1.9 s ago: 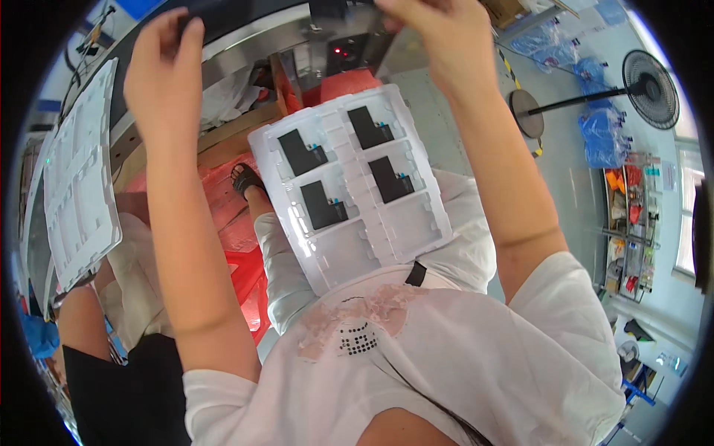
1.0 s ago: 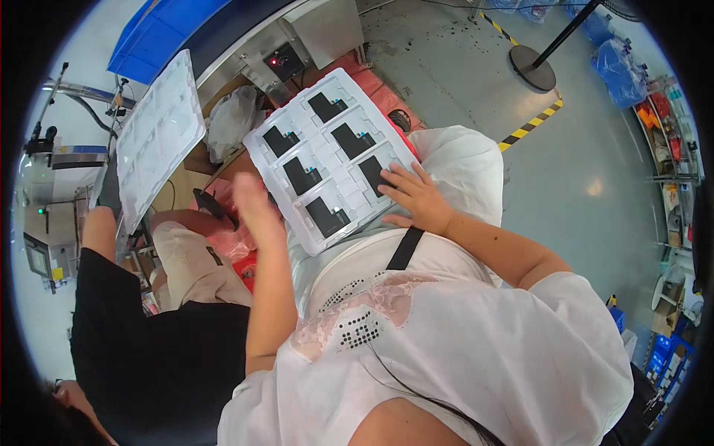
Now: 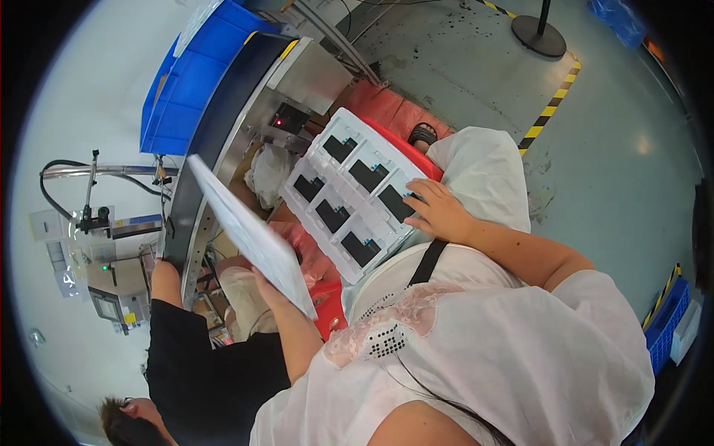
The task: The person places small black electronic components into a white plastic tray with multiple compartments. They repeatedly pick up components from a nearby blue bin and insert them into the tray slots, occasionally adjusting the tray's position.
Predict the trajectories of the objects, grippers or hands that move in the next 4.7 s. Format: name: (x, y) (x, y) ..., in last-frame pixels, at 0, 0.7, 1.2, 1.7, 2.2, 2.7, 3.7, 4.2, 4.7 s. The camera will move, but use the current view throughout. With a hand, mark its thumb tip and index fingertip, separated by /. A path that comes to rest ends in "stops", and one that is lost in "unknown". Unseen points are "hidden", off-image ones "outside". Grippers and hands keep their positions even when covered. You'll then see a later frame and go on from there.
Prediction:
white plastic compartment tray: (252, 234) (359, 193) stops
black L-shaped electronic component: hidden hidden (166, 209) (166, 209) hidden hidden (314, 186) (307, 188) (307, 188)
black L-shaped electronic component: hidden (179, 179) (179, 179) (179, 179) (215, 165) (238, 157) (319, 157) (339, 149) (339, 149)
left hand: (259, 265)/(264, 250) (307, 219)/(313, 227) (309, 218)/(314, 223) (322, 230)/(315, 228) (188, 160)/(183, 172) (204, 164)/(194, 168) (321, 188)/(306, 178) (202, 169)/(193, 170) unknown
right hand: (409, 222)/(408, 200) (419, 188)/(425, 168) (421, 186)/(431, 171) (419, 168)/(423, 151) (216, 98)/(222, 83) (263, 130)/(251, 123) (303, 167)/(280, 158) (204, 130)/(213, 114) (249, 141)/(242, 137)

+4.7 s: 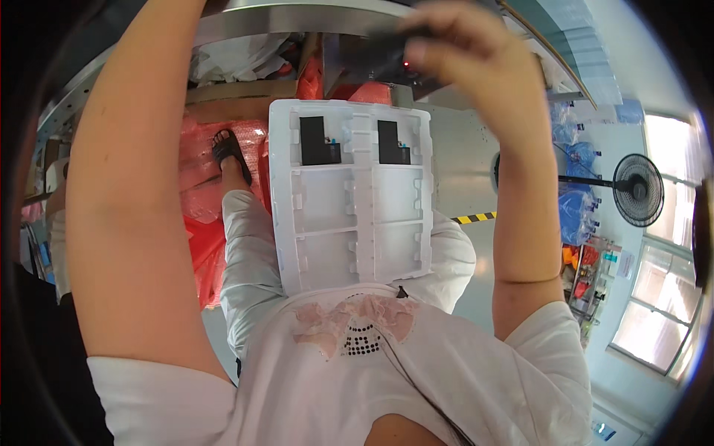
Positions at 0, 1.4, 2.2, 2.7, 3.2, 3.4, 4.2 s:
white plastic compartment tray: hidden (280, 93) (280, 93) (280, 93) (280, 93) (280, 93) (319, 23)
black L-shaped electronic component: (382, 58) (389, 197) stops
black L-shaped electronic component: hidden hidden (285, 215) (343, 275) (348, 281) (361, 285) (361, 285)
right hand: (417, 59)/(408, 36) (361, 32)/(368, 12) (436, 8)/outside (396, 250)/(393, 232) (377, 280)/(377, 261) (381, 273)/(384, 256) (400, 263)/(412, 248)

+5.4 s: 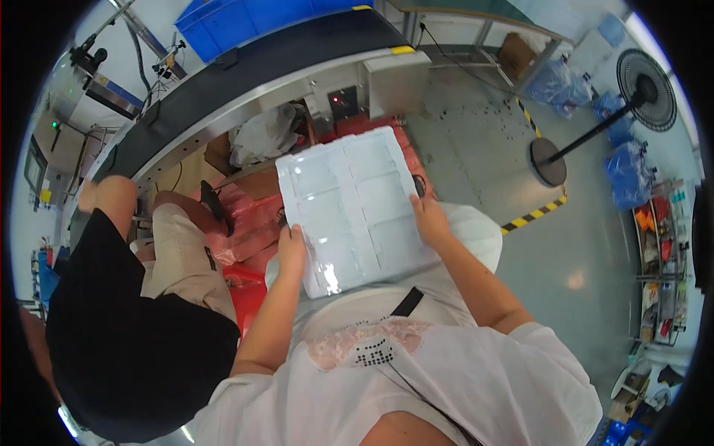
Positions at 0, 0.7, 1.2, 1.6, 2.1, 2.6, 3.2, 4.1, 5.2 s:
black L-shaped electronic component: (155, 115) hidden hidden (294, 140) (318, 178) (309, 177) stops
black L-shaped electronic component: (226, 59) (273, 76) (326, 100) (372, 161) (364, 160) (364, 160) (364, 160) (364, 160) (372, 170)
black L-shaped electronic component: hidden hidden hidden hidden (150, 120) (150, 120) hidden hidden (328, 220)
black L-shaped electronic component: hidden hidden hidden hidden (211, 75) (211, 75) (271, 115) (384, 202) (382, 202)
left hand: (295, 225)/(296, 224) (192, 77)/(171, 88) (214, 65)/(205, 68) (286, 116)/(292, 110) (319, 173)/(310, 158) (293, 153)/(283, 139) (217, 71)/(205, 74) (271, 40)/(262, 37) (325, 209)/(317, 194)
right hand: (412, 197)/(417, 205) (288, 30)/(302, 20) (333, 85)/(326, 73) (380, 154)/(372, 142) (379, 186)/(378, 172) (261, 55)/(264, 41) (301, 39)/(306, 32) (384, 194)/(377, 184) (363, 150)/(373, 144)

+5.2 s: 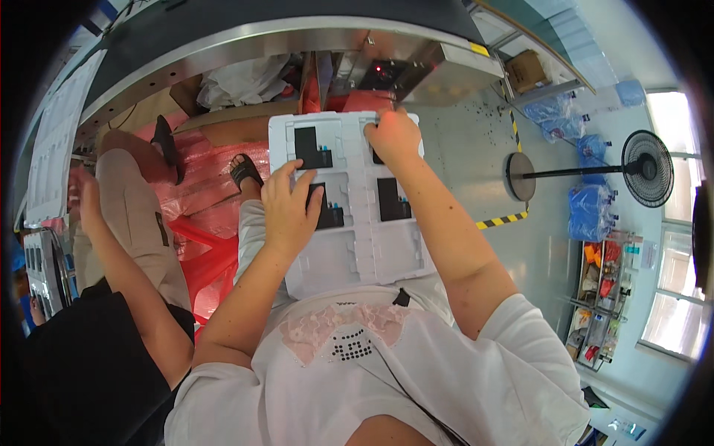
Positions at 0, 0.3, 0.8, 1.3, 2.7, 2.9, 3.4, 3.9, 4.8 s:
white plastic compartment tray: (58, 136) (58, 136) (58, 136) (58, 136) (58, 136) (313, 39) (349, 128) (270, 165) (302, 203)
black L-shaped electronic component: hidden outside hidden hidden (344, 287) (353, 295) (353, 295) (353, 295) hidden
black L-shaped electronic component: outside outside outside hidden (415, 289) (415, 289) (415, 289) (415, 289) hidden
left hand: (318, 192)/(313, 173) (323, 186)/(318, 167) outside outside (319, 249)/(308, 231) (324, 256)/(316, 231) (227, 168)/(256, 147) (152, 221)/(170, 202) (198, 218)/(212, 204)
right hand: (371, 127)/(382, 122) (365, 129)/(373, 123) outside outside (425, 186)/(437, 163) (446, 84)/(464, 71) (337, 295)/(345, 268) (377, 229)/(392, 220) (366, 219)/(373, 203)

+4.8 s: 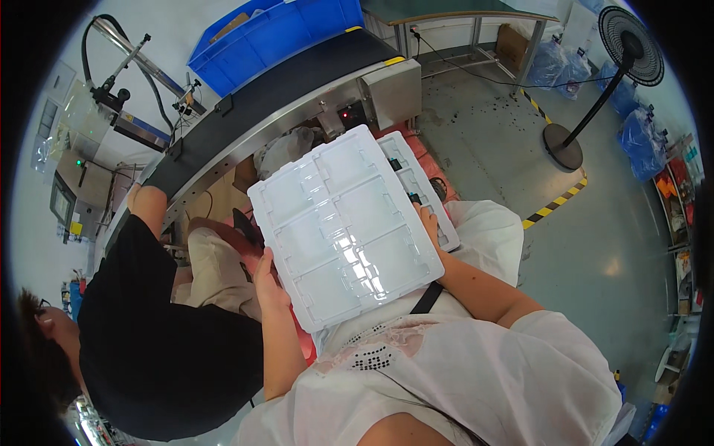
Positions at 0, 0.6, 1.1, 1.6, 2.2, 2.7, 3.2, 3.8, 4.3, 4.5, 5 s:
white plastic compartment tray: (344, 229) (377, 211) stops
black L-shaped electronic component: (175, 149) (175, 149) (175, 149) (260, 76) (320, 167) (333, 187) stops
black L-shaped electronic component: (224, 106) (224, 106) (224, 106) (327, 42) (382, 154) (379, 163) (382, 164) stops
black L-shaped electronic component: hidden hidden hidden (148, 180) (148, 180) (148, 180) (187, 157) (258, 126) (347, 219) stops
black L-shaped electronic component: hidden hidden (175, 146) (175, 146) (175, 146) (175, 146) (224, 125) (313, 102) (397, 196) (393, 194) (398, 199)
left hand: (266, 248)/(277, 240) (315, 218)/(319, 218) (282, 187)/(276, 179) (274, 78)/(256, 85) (311, 151)/(312, 150) (338, 196)/(331, 183) (203, 107)/(184, 119) (240, 130)/(237, 124) (350, 229)/(347, 212) (358, 238)/(354, 218) (359, 238)/(354, 218)
right hand: (399, 227)/(402, 213) (437, 200)/(444, 196) (421, 162)/(432, 158) (335, 46)/(349, 39) (383, 149)/(376, 143) (388, 184)/(385, 169) (273, 69)/(285, 58) (337, 91)/(334, 83) (405, 219)/(400, 202) (401, 217)/(400, 199) (379, 162)/(393, 156)

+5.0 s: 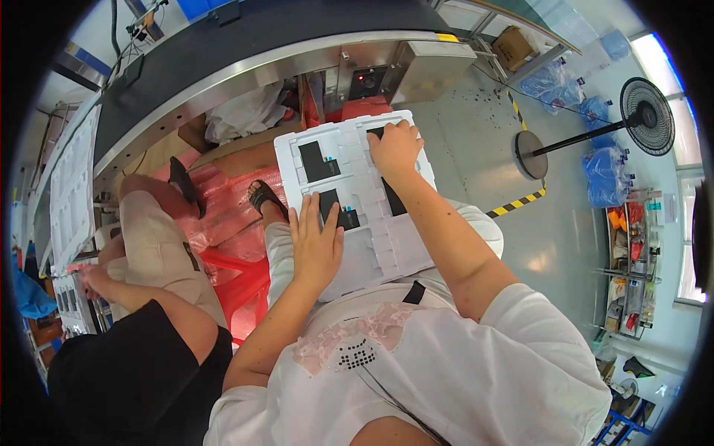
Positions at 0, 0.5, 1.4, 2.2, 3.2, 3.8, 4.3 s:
white plastic compartment tray: (74, 190) (74, 190) (74, 190) (74, 190) (343, 217) (365, 200) (363, 198)
black L-shaped electronic component: (133, 70) (133, 70) hidden (343, 261) hidden hidden hidden
black L-shaped electronic component: (226, 13) (226, 13) hidden (405, 230) hidden hidden hidden
left hand: (339, 230)/(335, 205) (340, 231)/(335, 204) (275, 1)/outside (338, 249)/(335, 239) (254, 176)/(255, 175) (281, 172)/(277, 177) (194, 93)/(194, 85)
right hand: (370, 138)/(385, 135) (370, 138)/(384, 125) outside (410, 252)/(408, 236) (460, 226)/(455, 218) (422, 175)/(418, 185) (427, 83)/(431, 71)

